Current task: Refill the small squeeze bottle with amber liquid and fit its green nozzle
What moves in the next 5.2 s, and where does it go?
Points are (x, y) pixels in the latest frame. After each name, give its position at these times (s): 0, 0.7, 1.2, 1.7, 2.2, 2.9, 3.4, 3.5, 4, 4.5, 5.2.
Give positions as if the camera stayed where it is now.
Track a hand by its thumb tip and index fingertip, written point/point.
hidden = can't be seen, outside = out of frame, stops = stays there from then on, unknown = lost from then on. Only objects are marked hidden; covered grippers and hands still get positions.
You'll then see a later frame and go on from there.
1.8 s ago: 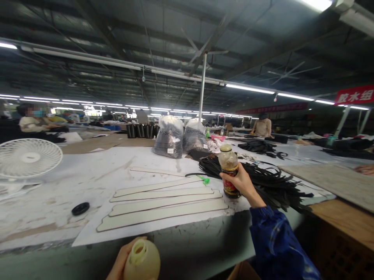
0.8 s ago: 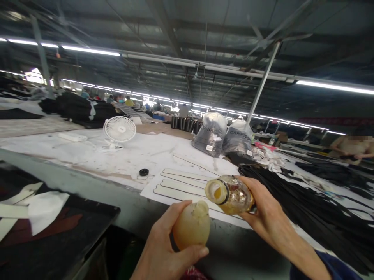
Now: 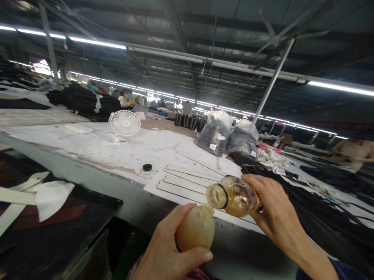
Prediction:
large labeled bottle of amber liquid: (237, 197) (238, 195) (239, 194) (240, 193) (242, 193) (245, 191) (245, 190) (246, 190) (247, 189) stops
right hand: (249, 199)/(241, 178) (254, 197)/(244, 175) (253, 196)/(245, 174) (255, 195)/(246, 172) (254, 194)/(247, 172) (257, 193)/(249, 170) (259, 192)/(253, 171) (259, 192)/(253, 171) (262, 191)/(254, 170) (262, 190)/(256, 170) (264, 191)/(256, 169)

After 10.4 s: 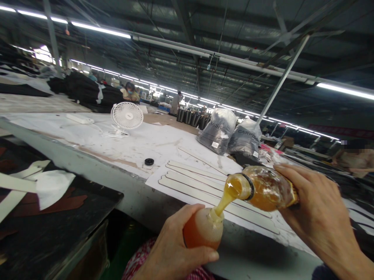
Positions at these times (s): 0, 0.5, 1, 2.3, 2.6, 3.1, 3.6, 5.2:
small translucent squeeze bottle: (204, 229) (205, 228) (205, 228) (209, 227) (209, 227) (212, 224) (213, 224) (208, 218)
large labeled bottle of amber liquid: (265, 188) (265, 189) (264, 190) (263, 192) (262, 193) (260, 195) (257, 197) (246, 197)
left hand: (214, 257)/(208, 211) (215, 254)/(209, 210) (216, 254)/(210, 209) (220, 252)/(211, 207) (221, 252)/(213, 208) (227, 249)/(216, 205) (228, 248)/(217, 205) (219, 230)/(210, 199)
right hand: (278, 190)/(274, 168) (280, 193)/(275, 170) (275, 193)/(273, 171) (276, 198)/(271, 174) (275, 197)/(271, 174) (270, 203)/(267, 179) (269, 204)/(266, 181) (260, 202)/(260, 183)

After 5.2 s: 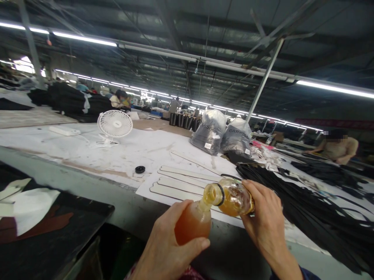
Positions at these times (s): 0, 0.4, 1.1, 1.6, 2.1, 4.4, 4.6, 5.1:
small translucent squeeze bottle: (193, 224) (202, 234) (196, 229) (192, 225) (191, 223) hidden hidden (142, 163)
large labeled bottle of amber liquid: (232, 198) (229, 204) (239, 199) (235, 198) (234, 197) (294, 193) (296, 194) (293, 193)
black bottle cap: (140, 170) (140, 170) (140, 170) (140, 170) (140, 170) (140, 170) (140, 170) (157, 162)
left hand: (203, 236)/(196, 204) (215, 257)/(206, 209) (207, 254)/(204, 208) (201, 244)/(195, 205) (202, 241)/(199, 206) unknown
right hand: (245, 202)/(242, 183) (223, 209)/(227, 188) (242, 201)/(242, 182) (246, 200)/(241, 181) (253, 200)/(244, 180) (283, 189)/(292, 185) stops

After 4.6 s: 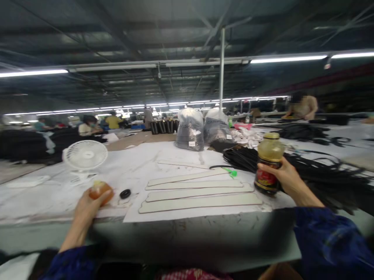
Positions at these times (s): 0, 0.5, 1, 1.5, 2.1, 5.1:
large labeled bottle of amber liquid: (269, 163) (266, 164) (274, 165) (224, 217) (219, 221) hidden
black bottle cap: (125, 194) (137, 180) (153, 164) (203, 173) (210, 190) (227, 224)
right hand: (257, 164)/(265, 156) (258, 163)/(265, 156) (261, 171)/(266, 156) (226, 252)/(212, 206) (228, 252)/(215, 222) (213, 233)/(213, 217)

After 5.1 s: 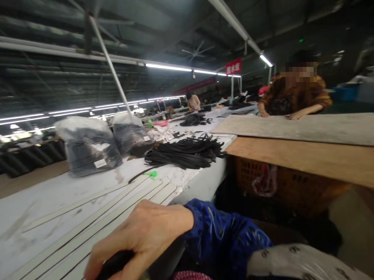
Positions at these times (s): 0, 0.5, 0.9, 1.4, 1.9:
large labeled bottle of amber liquid: hidden hidden (201, 226) (238, 187) (247, 207)
black bottle cap: (115, 266) (176, 231) (207, 213) (237, 174) hidden

